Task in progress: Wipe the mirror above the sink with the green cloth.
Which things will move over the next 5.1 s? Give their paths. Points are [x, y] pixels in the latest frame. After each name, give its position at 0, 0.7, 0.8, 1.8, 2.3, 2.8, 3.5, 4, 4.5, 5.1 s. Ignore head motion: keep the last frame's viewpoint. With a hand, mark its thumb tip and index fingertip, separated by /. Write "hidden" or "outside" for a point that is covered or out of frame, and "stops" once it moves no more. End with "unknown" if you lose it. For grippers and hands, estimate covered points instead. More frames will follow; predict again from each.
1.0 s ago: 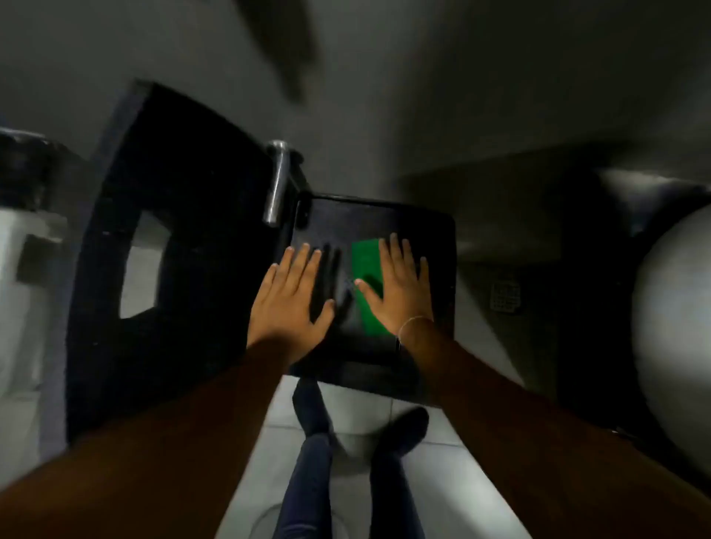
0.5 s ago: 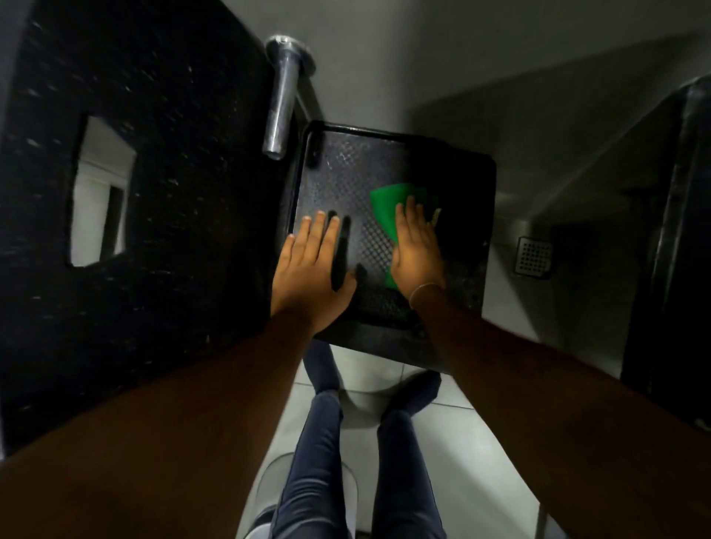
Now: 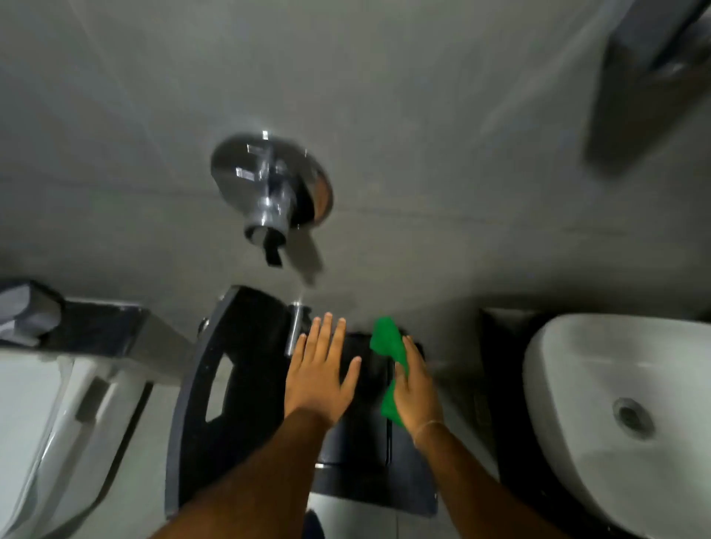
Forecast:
green cloth: [390, 365] outside outside outside hidden hidden hidden hidden outside outside
right hand: [400, 366]/[406, 341] outside outside outside unknown

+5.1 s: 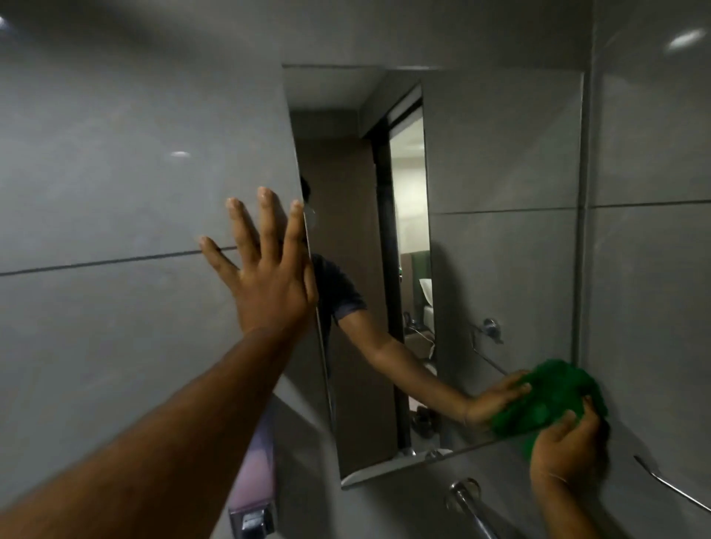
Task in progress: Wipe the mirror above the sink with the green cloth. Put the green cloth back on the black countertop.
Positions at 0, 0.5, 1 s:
green cloth: [564, 402] [445, 163] [182, 484]
left hand: [305, 261]/[287, 206] [118, 268]/[93, 199] outside
right hand: [573, 411]/[581, 401] [439, 179]/[461, 143] [179, 533]/[193, 480]

